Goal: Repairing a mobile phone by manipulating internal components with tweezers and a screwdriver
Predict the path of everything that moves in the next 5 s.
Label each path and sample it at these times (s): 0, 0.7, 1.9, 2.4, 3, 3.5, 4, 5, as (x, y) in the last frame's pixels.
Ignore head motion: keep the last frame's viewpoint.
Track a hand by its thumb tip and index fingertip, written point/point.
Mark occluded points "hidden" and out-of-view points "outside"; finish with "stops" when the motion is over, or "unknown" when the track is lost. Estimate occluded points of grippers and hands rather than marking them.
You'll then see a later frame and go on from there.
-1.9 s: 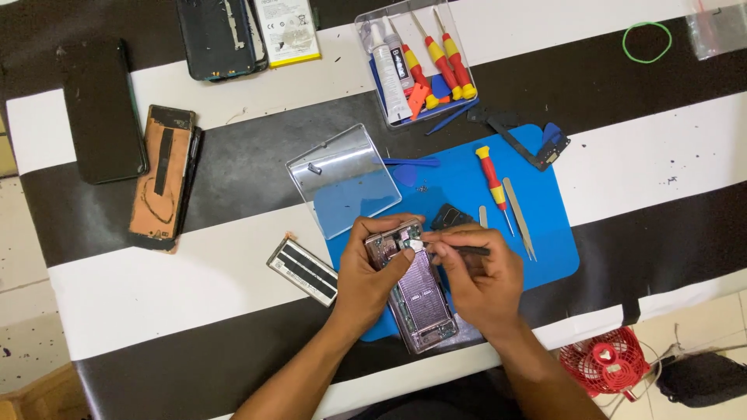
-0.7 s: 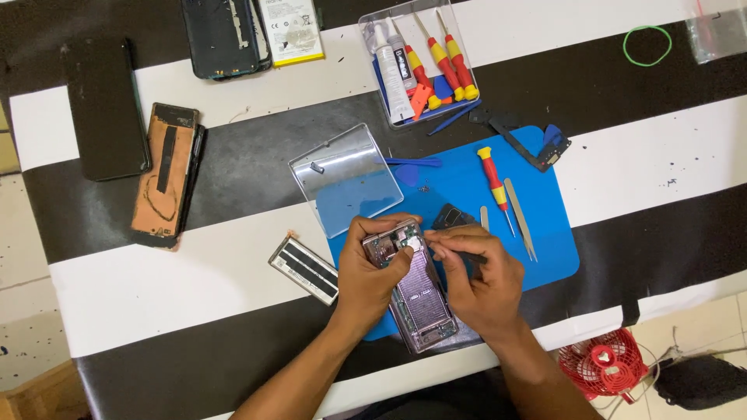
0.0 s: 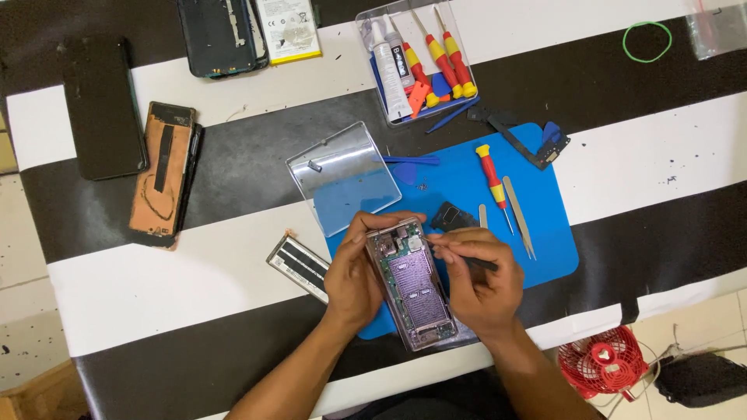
thin black precision tool: (465, 257) (465, 263) (449, 283) (439, 291) (444, 276) (431, 293) (428, 293) (415, 302)
left hand: (365, 239)/(400, 228) (396, 254)/(398, 233) (399, 276)/(399, 235) (408, 269)/(399, 237) (407, 270)/(399, 236) (366, 237)/(396, 232) (373, 231)/(393, 228) (373, 237)/(393, 225)
right hand: (446, 246)/(450, 250) (451, 248)/(452, 255) (427, 274)/(433, 274) (421, 282)/(419, 280) (427, 271)/(429, 266) (415, 290)/(418, 284) (414, 292)/(412, 287) (404, 297)/(398, 292)

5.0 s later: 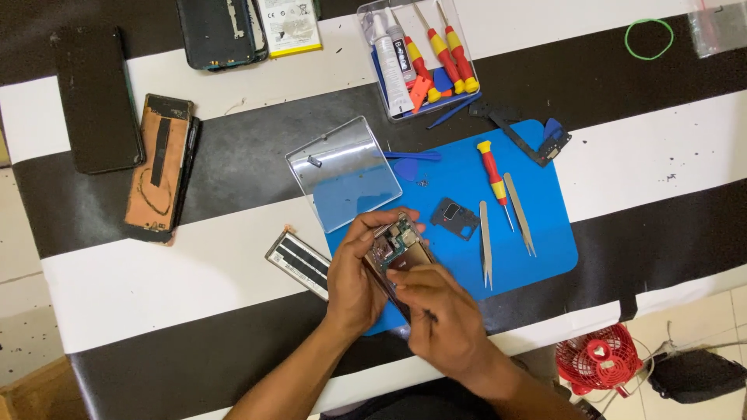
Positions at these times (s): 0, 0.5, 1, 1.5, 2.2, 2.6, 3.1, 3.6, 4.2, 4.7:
thin black precision tool: (417, 300) (422, 293) (423, 288) (418, 309) (449, 268) (424, 310) (414, 300) (413, 289) (407, 303) (408, 304)
left hand: (375, 234)/(395, 222) (375, 238)/(395, 227) (376, 241)/(393, 230) (398, 249)/(394, 230) (404, 246)/(392, 236) (397, 241)/(390, 214) (395, 242)/(390, 213) stops
right hand: (406, 295)/(400, 290) (408, 291)/(403, 284) (407, 289)/(404, 279) (395, 300)/(389, 291) (424, 261)/(432, 253) (404, 306)/(409, 295) (392, 295)/(394, 285) (395, 286)/(391, 280) (401, 292)/(388, 291) (396, 288)/(384, 290)

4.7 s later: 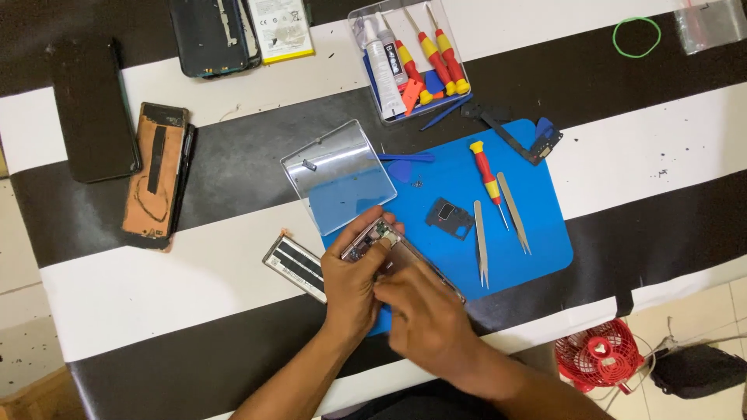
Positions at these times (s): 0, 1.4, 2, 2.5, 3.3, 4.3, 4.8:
thin black precision tool: (404, 303) (416, 303) (412, 304) (410, 288) (409, 288) (418, 277) (451, 258)
left hand: (388, 239)/(381, 210) (390, 239)/(382, 210) (392, 241)/(386, 209) (392, 241)/(385, 211) (394, 242)/(388, 210) (370, 225)/(390, 212) (382, 237)/(391, 212)
right hand: (392, 288)/(379, 290) (395, 300)/(392, 284) (389, 303)/(388, 285) (392, 282)/(392, 272) (389, 283)/(384, 274) (399, 274)/(399, 262) (432, 254)/(435, 243)

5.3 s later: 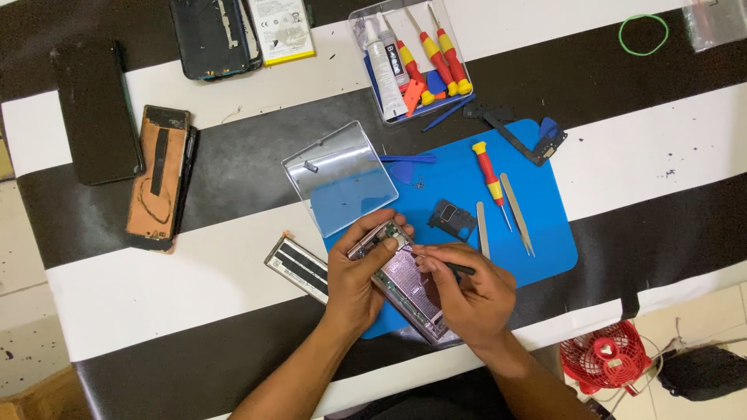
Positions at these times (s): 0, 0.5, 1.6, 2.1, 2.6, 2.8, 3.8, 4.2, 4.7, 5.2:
thin black precision tool: (445, 264) (445, 269) (438, 273) (437, 278) (430, 282) (421, 290) (434, 269) (432, 263) (433, 270) (424, 278)
left hand: (397, 244)/(393, 214) (399, 242)/(393, 216) (398, 242)/(385, 215) (398, 240)/(387, 216) (397, 239)/(388, 214) (395, 238)/(387, 213) (395, 240)/(389, 212) (397, 239)/(390, 211) (372, 232)/(389, 211) (369, 226)/(390, 215)
right hand: (429, 261)/(430, 253) (428, 268)/(431, 258) (414, 271)/(411, 262) (418, 273)/(420, 260) (409, 284)/(408, 269) (399, 289)/(396, 274) (422, 260)/(416, 264) (417, 254)/(412, 257) (420, 259)/(417, 262) (404, 274)/(403, 266)

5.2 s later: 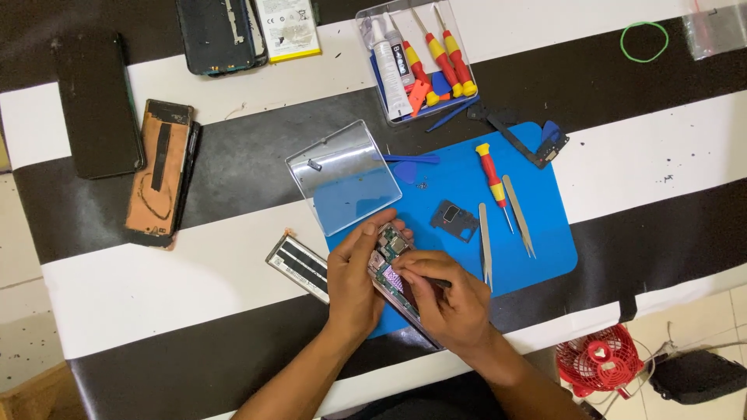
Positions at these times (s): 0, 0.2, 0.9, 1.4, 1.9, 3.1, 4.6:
thin black precision tool: (428, 278) (423, 287) (424, 282) (423, 280) (424, 283) (429, 285) (454, 253)
left hand: (372, 225)/(394, 215) (373, 225)/(395, 214) (378, 227)/(397, 215) (386, 231)/(396, 213) (388, 252)/(395, 212) (396, 247)/(401, 210) (397, 257)/(400, 210)
right hand: (408, 274)/(407, 265) (401, 282)/(402, 269) (404, 277)/(402, 268) (404, 275)/(406, 265) (404, 277)/(406, 265) (409, 274)/(412, 263) (439, 245)/(438, 245)

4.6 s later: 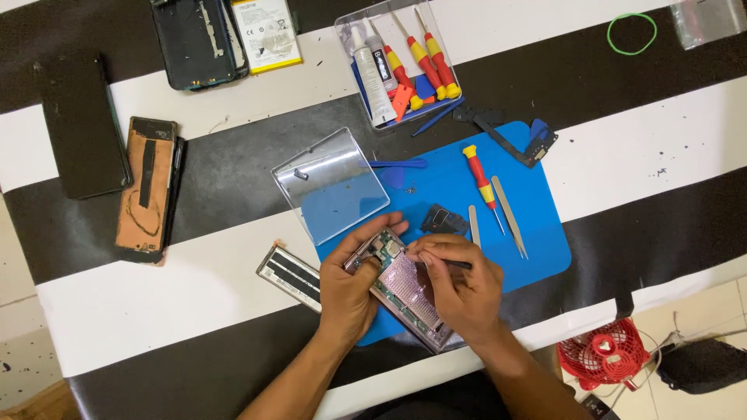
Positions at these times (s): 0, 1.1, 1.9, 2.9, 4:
right hand: (427, 251)/(425, 251) (430, 247)/(427, 246) (423, 250)/(419, 246) (416, 257)/(412, 252) (414, 262)/(411, 250)

